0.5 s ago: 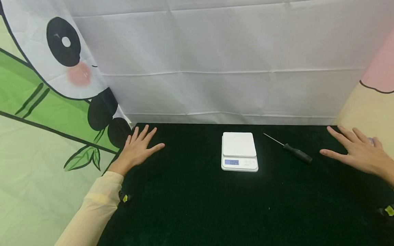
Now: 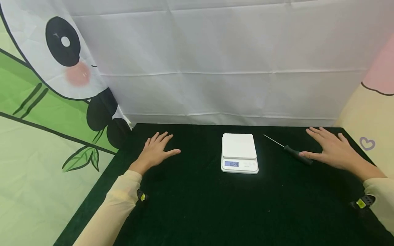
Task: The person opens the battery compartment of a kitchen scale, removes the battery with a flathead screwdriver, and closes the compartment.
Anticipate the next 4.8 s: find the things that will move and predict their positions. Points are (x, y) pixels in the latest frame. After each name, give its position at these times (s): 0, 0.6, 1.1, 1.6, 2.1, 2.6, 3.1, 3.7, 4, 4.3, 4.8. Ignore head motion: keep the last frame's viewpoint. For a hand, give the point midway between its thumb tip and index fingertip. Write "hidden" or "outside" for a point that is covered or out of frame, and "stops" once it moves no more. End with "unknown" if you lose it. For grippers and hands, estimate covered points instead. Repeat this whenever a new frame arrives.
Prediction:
white kitchen scale: (239, 153) (239, 153) (239, 153) (239, 155) (240, 153) (241, 151) (242, 144) (240, 139) stops
left hand: (171, 143) (208, 152) (216, 155) (216, 155) (215, 154) (215, 152) (215, 146) (214, 137) stops
right hand: (296, 141) (255, 151) (250, 156) (250, 157) (252, 156) (254, 155) (256, 149) (253, 142) stops

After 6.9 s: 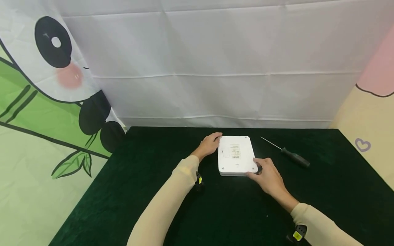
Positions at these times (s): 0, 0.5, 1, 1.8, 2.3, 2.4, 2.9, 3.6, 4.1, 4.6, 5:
left hand: (215, 135) (208, 138) (205, 144) (203, 154) (205, 155) (205, 155) (206, 155) (214, 155) stops
right hand: (245, 165) (251, 162) (254, 161) (249, 157) (249, 158) (249, 158) (247, 154) (232, 155) stops

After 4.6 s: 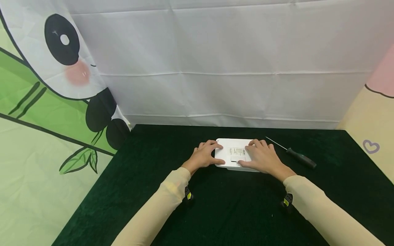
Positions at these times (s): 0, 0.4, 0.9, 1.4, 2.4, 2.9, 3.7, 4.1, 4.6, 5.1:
black-handled screwdriver: (294, 153) (294, 153) (294, 153) (294, 153) (294, 153) (288, 151) (286, 149) (273, 142) (255, 144) (248, 143)
white battery cover: (237, 158) (237, 156) (236, 156) (237, 155) (275, 162) (278, 164) stops
right hand: (236, 154) (234, 155) (234, 158) (237, 157) (274, 163) (285, 157) (286, 151) (280, 143) (271, 142) (265, 138)

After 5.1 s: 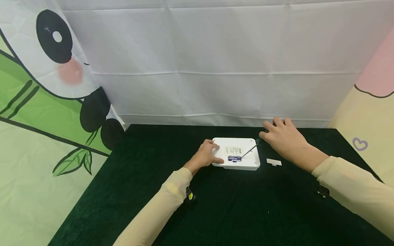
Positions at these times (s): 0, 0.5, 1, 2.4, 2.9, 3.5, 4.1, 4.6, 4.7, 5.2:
black-handled screwdriver: (260, 142) (266, 141) (272, 147) (275, 155) (273, 148) (263, 146) (259, 140) (269, 136) (271, 136) (277, 147)
right hand: (262, 137) (265, 142) (270, 148) (275, 157) (272, 150) (269, 148) (265, 141) (267, 143) (268, 144) (272, 152)

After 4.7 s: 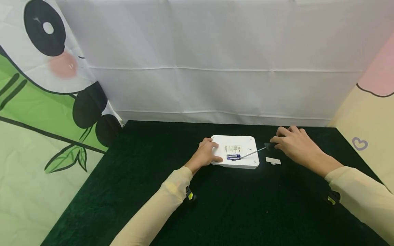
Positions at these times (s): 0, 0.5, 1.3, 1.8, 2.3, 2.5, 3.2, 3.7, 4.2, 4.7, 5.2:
black-handled screwdriver: (269, 146) (276, 156) (270, 147) (279, 134) (280, 152) (276, 161) (275, 165) (279, 158) (304, 145) (309, 153) (308, 155)
right hand: (267, 145) (271, 154) (263, 141) (266, 138) (271, 152) (270, 157) (271, 159) (275, 154) (298, 144) (304, 153) (303, 155)

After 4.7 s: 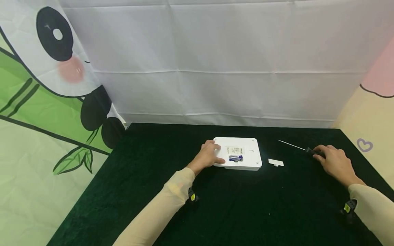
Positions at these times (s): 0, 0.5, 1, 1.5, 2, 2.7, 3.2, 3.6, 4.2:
blue and silver battery: (236, 157) (236, 157) (236, 157) (236, 157) (237, 157) (237, 157) (242, 156) (255, 154) (284, 155)
right hand: (306, 153) (305, 156) (293, 148) (253, 148) (237, 156) (237, 156) (243, 155) (255, 155) (284, 156)

